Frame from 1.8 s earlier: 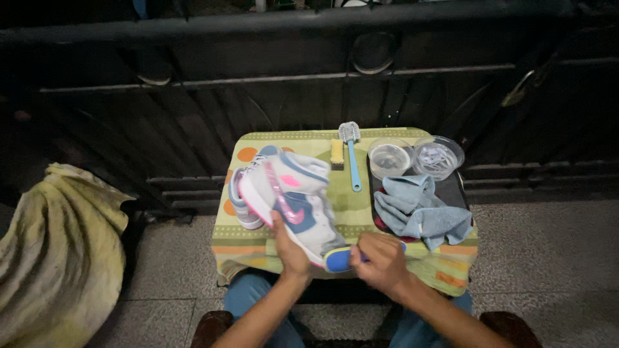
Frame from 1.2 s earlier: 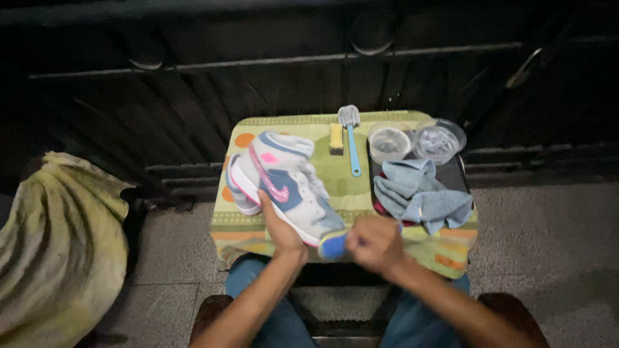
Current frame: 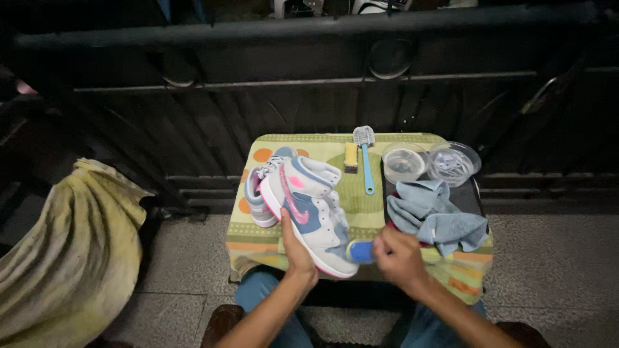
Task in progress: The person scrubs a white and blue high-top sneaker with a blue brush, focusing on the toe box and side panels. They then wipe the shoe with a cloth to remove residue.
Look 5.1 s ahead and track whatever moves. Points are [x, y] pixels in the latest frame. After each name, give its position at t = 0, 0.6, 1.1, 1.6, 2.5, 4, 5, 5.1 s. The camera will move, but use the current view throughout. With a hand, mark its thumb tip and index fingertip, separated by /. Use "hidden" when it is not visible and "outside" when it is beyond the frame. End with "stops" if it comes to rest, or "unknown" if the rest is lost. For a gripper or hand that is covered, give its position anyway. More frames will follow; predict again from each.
unlaced white, blue and pink high-top sneaker: [308, 213] [320, 212] [323, 213] [328, 215] [325, 214] [324, 209] [324, 193] [318, 202]
blue and yellow scrub brush: [377, 249] [378, 263] [372, 271] [373, 272] [371, 274] [372, 262] [381, 250] [387, 243]
left hand: [284, 212]/[306, 196] [297, 214]/[318, 204] [296, 213]/[318, 199] [301, 211]/[324, 199] [299, 213]/[321, 198] [305, 218]/[327, 205] [297, 192]/[321, 179] [293, 199]/[316, 186]
right hand: [378, 238]/[387, 252] [380, 251]/[387, 261] [364, 274]/[377, 265] [361, 273]/[378, 268] [360, 272]/[378, 272] [356, 255]/[378, 263] [373, 239]/[387, 253] [386, 228]/[395, 245]

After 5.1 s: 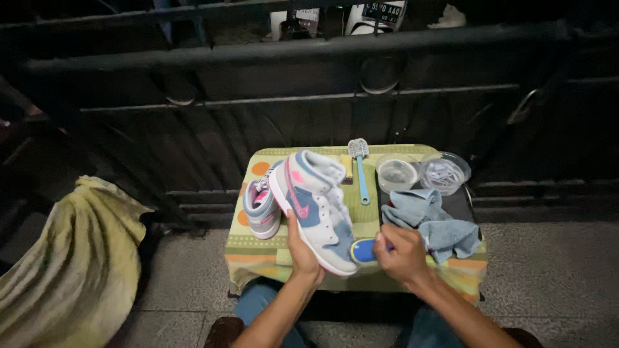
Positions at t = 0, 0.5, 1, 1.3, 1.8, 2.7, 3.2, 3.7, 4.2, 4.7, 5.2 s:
unlaced white, blue and pink high-top sneaker: [313, 209] [322, 223] [322, 223] [321, 219] [325, 222] [325, 224] [325, 222] [325, 222] [327, 225] [326, 225] [311, 215]
blue and yellow scrub brush: [380, 247] [362, 265] [360, 272] [362, 267] [378, 257] [376, 254] [356, 281] [368, 267] [377, 257] [359, 281] [420, 158]
left hand: [289, 206]/[311, 193] [298, 221]/[326, 209] [297, 221]/[321, 208] [299, 217]/[320, 205] [301, 220]/[324, 204] [302, 222]/[327, 209] [303, 220]/[326, 211] [301, 220]/[325, 210] [304, 222]/[327, 212] [302, 222]/[325, 212] [286, 207]/[315, 201]
right hand: [379, 232]/[389, 249] [357, 253]/[367, 264] [355, 258]/[370, 271] [358, 255]/[371, 267] [374, 243]/[389, 256] [371, 240]/[383, 252] [347, 271]/[362, 277] [369, 260]/[368, 267] [375, 243]/[385, 256] [350, 270]/[367, 278] [404, 164]/[422, 151]

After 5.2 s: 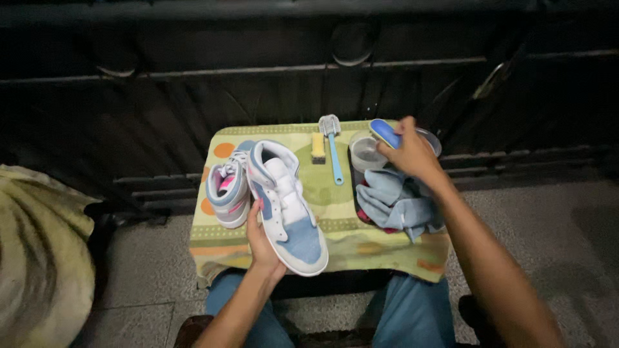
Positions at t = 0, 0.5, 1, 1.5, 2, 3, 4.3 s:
unlaced white, blue and pink high-top sneaker: [284, 206] [299, 206] [297, 200] [297, 201] [293, 206] [306, 211] [301, 203]
blue and yellow scrub brush: [395, 140] [386, 145] [390, 147] [362, 184] [335, 243] [351, 228] [335, 254]
left hand: [256, 198]/[288, 190] [277, 201]/[296, 192] [283, 200]/[302, 194] [281, 205]/[289, 197] [278, 207]/[283, 192] [288, 209]/[316, 200] [277, 206]/[286, 192]
right hand: [379, 146]/[397, 133] [379, 153]/[383, 138] [385, 147]/[387, 141] [366, 173]/[363, 174] [331, 231]/[337, 232] [358, 208]/[358, 224] [318, 247]/[339, 249]

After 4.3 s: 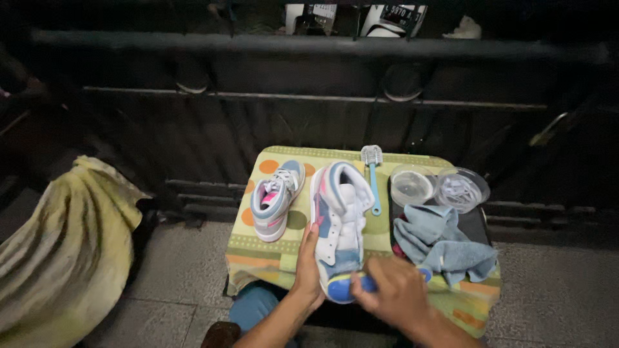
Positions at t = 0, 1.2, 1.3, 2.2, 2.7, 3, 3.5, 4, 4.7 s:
unlaced white, blue and pink high-top sneaker: [339, 226] [346, 230] [347, 232] [351, 236] [348, 228] [349, 230] [332, 219] [319, 215] [317, 212]
blue and yellow scrub brush: [369, 283] [363, 291] [373, 268] [366, 279] [374, 283] [373, 285] [379, 261] [362, 275] [360, 284]
left hand: [316, 226]/[327, 213] [320, 225]/[327, 214] [323, 229]/[331, 217] [327, 233]/[331, 218] [323, 226]/[328, 214] [323, 228]/[332, 220] [308, 224]/[313, 210] [297, 222]/[302, 206] [296, 221]/[296, 203]
right hand: [353, 272]/[373, 278] [348, 280]/[364, 285] [370, 254]/[378, 258] [363, 264]/[374, 270] [364, 267]/[379, 280] [359, 269]/[374, 280] [373, 249]/[388, 246] [356, 284]/[363, 258] [349, 290]/[363, 266]

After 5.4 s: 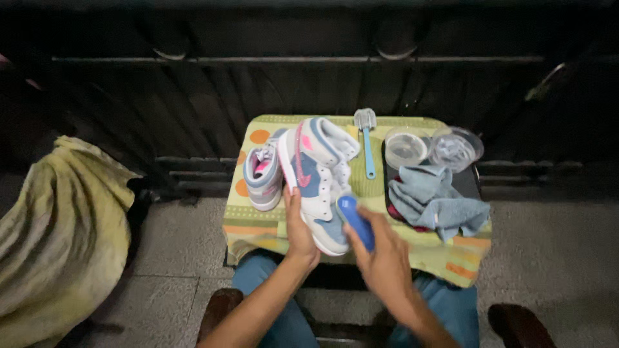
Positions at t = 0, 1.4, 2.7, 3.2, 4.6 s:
unlaced white, blue and pink high-top sneaker: [317, 182] [339, 186] [307, 177] [308, 178] [316, 179]
blue and yellow scrub brush: [359, 226] [365, 231] [353, 173] [358, 182] [358, 182]
light blue cloth: [436, 202] [436, 202] [436, 202] [436, 202] [340, 244]
left hand: [297, 191]/[297, 177] [316, 190]/[310, 175] [282, 179]/[285, 167] [279, 179]/[302, 166] [295, 188]/[294, 172]
right hand: [349, 232]/[359, 211] [355, 246]/[354, 219] [361, 181]/[351, 163] [380, 181]/[395, 167] [331, 248]/[333, 228]

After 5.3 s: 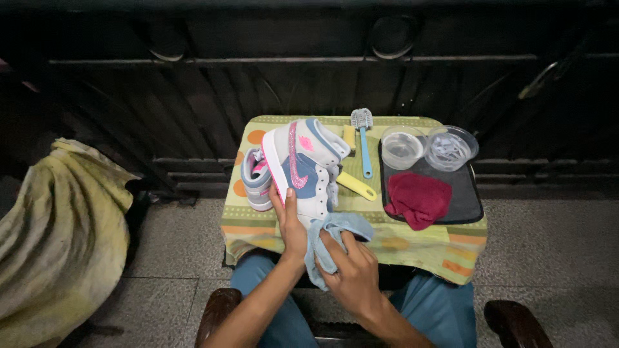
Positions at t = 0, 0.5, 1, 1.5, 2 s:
unlaced white, blue and pink high-top sneaker: [305, 178] [304, 171] [308, 168] [318, 178] [307, 174]
light blue cloth: [334, 245] [331, 243] [346, 223] [376, 216] [360, 232]
left hand: [288, 192]/[276, 178] [298, 204]/[272, 181] [292, 193]/[276, 173] [294, 184]/[295, 165] [279, 178]/[298, 164]
right hand: [317, 252]/[320, 233] [319, 225]/[323, 218] [335, 230]/[342, 210] [370, 219]/[379, 202] [359, 235]/[362, 216]

